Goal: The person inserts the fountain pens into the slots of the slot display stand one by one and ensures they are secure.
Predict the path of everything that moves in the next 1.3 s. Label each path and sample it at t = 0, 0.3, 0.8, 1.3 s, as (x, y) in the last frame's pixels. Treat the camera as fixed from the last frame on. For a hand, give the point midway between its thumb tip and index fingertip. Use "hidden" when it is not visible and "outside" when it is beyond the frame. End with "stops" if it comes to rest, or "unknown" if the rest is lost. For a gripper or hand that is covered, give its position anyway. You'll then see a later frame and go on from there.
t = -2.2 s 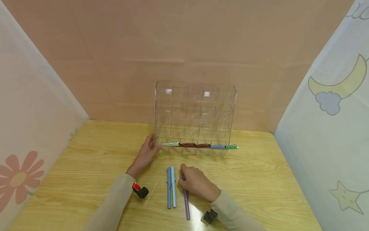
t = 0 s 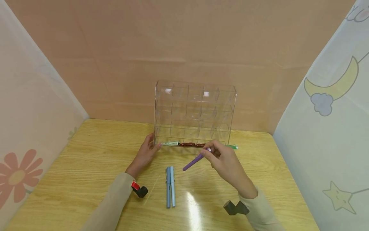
purple fountain pen: (197, 160) (197, 153) (195, 140) (192, 126)
right hand: (204, 154) (206, 149) (207, 138) (202, 124)

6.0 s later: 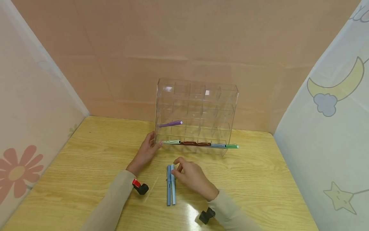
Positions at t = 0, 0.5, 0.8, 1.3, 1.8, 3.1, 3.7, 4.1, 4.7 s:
pale blue fountain pen: (174, 184) (173, 184) (177, 184) (180, 183) (181, 181) (189, 178) (191, 175) (189, 167) (195, 156)
right hand: (174, 170) (173, 173) (175, 173) (176, 174) (181, 172) (182, 166) (184, 165) (187, 161) (197, 151)

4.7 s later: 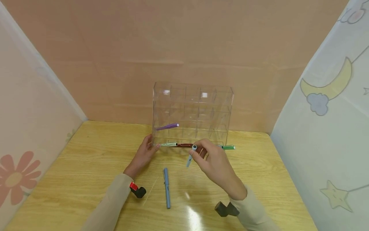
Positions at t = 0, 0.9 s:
pale blue fountain pen: (191, 157) (195, 133)
right hand: (193, 152) (202, 131)

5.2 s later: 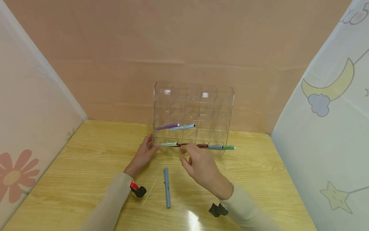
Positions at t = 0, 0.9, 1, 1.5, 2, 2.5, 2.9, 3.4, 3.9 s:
steel blue fountain pen: (167, 188) (167, 188) (167, 188) (168, 188) (172, 191) (175, 188) (174, 184) (173, 168) (179, 160)
right hand: (182, 156) (166, 172) (166, 172) (165, 176) (168, 176) (171, 170) (172, 167) (178, 163) (185, 156)

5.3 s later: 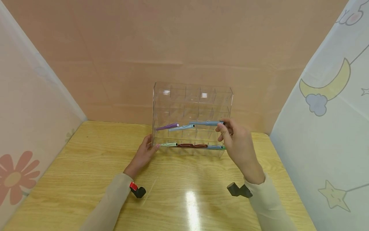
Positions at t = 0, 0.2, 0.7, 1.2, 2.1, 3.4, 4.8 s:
steel blue fountain pen: (207, 123) (210, 120) (206, 123) (200, 128) (197, 128) stops
right hand: (222, 125) (223, 122) (217, 124) (211, 126) (208, 127) (210, 126) (227, 135)

